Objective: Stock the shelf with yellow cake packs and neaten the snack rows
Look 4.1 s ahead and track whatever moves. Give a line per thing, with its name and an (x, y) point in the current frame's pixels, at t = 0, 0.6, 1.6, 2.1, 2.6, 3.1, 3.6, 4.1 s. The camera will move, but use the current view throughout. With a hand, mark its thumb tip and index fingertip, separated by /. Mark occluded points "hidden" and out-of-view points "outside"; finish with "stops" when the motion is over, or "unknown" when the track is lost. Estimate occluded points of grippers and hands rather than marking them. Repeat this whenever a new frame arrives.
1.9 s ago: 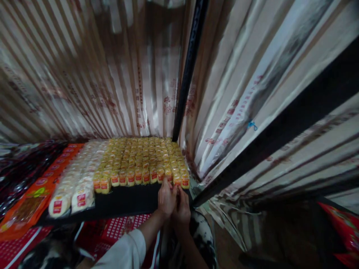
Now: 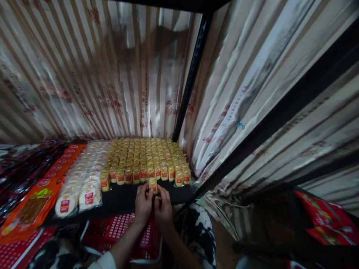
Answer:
yellow cake pack with red label: (153, 185) (171, 178) stops
yellow cake pack with red label: (104, 183) (104, 183) (104, 183) (104, 183) (106, 180) (108, 176) (154, 182) (164, 178)
left hand: (150, 189)/(150, 185) (170, 180)/(170, 177) (171, 180)/(170, 178) (114, 184)/(115, 177) (102, 182)/(102, 175) (106, 181)/(105, 176) (152, 184)/(152, 180) (163, 177)/(161, 172)
right hand: (158, 197)/(157, 186) (179, 193)/(178, 183) (179, 191)/(178, 182) (149, 197)/(145, 190) (110, 193)/(109, 179) (113, 194)/(110, 178) (157, 197)/(158, 183) (169, 194)/(169, 183)

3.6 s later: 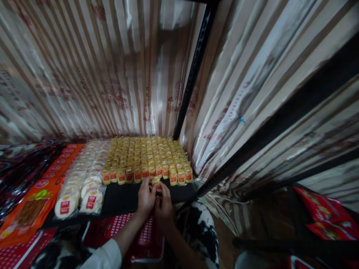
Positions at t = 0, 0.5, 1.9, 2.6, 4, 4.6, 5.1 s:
yellow cake pack with red label: (155, 181) (165, 177) stops
left hand: (153, 183)/(153, 179) (164, 176)/(162, 171) (166, 181)/(169, 182) (126, 204)/(131, 198) (58, 210)/(64, 199) (45, 215)/(53, 200) (30, 204)/(36, 192)
right hand: (159, 196)/(159, 182) (171, 193)/(170, 181) (173, 190)/(170, 180) (161, 192)/(160, 187) (88, 197)/(96, 193) (75, 206)/(84, 198) (30, 197)/(31, 188)

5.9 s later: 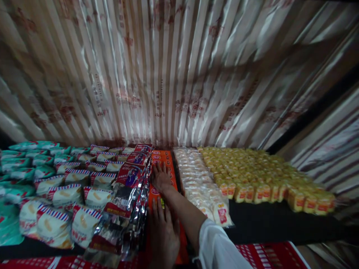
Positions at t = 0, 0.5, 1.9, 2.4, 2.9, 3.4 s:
left hand: (173, 217)/(167, 203) (172, 216)/(169, 201) (176, 217)/(170, 200) (178, 218)/(169, 196) (178, 238)/(171, 211) (100, 267)/(84, 252)
right hand: (152, 175)/(154, 165) (153, 174)/(154, 166) (156, 170)/(157, 164) (161, 185)/(159, 178) (170, 203)/(167, 195) (140, 210)/(146, 196)

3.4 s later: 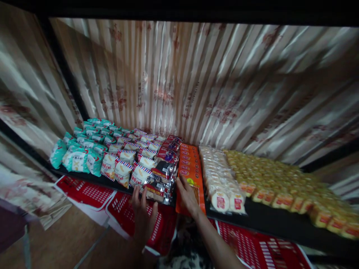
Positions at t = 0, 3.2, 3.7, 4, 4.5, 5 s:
left hand: (152, 201)/(147, 189) (150, 211)/(153, 210) (148, 211)/(151, 209) (150, 210)/(153, 208) (158, 208)/(159, 202) (151, 210)/(144, 197)
right hand: (178, 178)/(179, 173) (160, 166)/(160, 158) (165, 165)/(165, 159) (176, 169)/(174, 164) (191, 186)/(188, 179) (191, 197)/(190, 189)

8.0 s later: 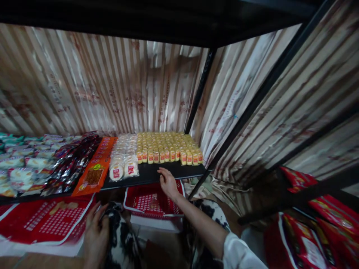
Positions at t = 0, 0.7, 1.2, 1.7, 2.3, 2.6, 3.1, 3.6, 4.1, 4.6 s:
left hand: (104, 214)/(106, 207) (151, 185)/(153, 181) (158, 168)/(156, 159) (160, 165)/(162, 154) (160, 163)/(159, 153) (159, 163)/(158, 154) (158, 165)/(158, 155) (158, 165)/(158, 155) (151, 158)/(147, 150) (148, 155)/(142, 148)
right hand: (162, 177)/(156, 172) (181, 153)/(176, 149) (157, 143)/(155, 139) (153, 139)/(152, 135) (150, 142)/(149, 138) (150, 142)/(149, 139) (150, 143)/(150, 139) (150, 143)/(150, 140) (141, 143)/(139, 139) (138, 144)/(137, 143)

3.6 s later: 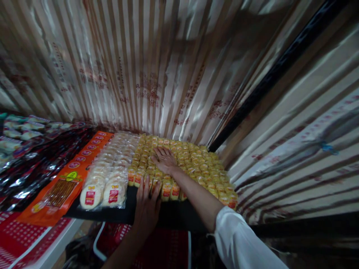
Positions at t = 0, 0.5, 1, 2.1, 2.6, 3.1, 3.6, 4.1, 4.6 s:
left hand: (156, 198)/(160, 183) (147, 185)/(143, 171) (144, 178)/(137, 165) (148, 179)/(143, 166) (149, 178)/(144, 166) (150, 180)/(146, 167) (152, 183)/(148, 168) (159, 196)/(158, 179) (194, 191)/(194, 176)
right hand: (152, 156)/(154, 148) (138, 153)/(139, 146) (134, 153)/(134, 149) (133, 142)/(135, 138) (137, 143)/(138, 138) (138, 144)/(138, 138) (148, 144)/(148, 137) (199, 185)/(200, 171) (210, 219)/(228, 209)

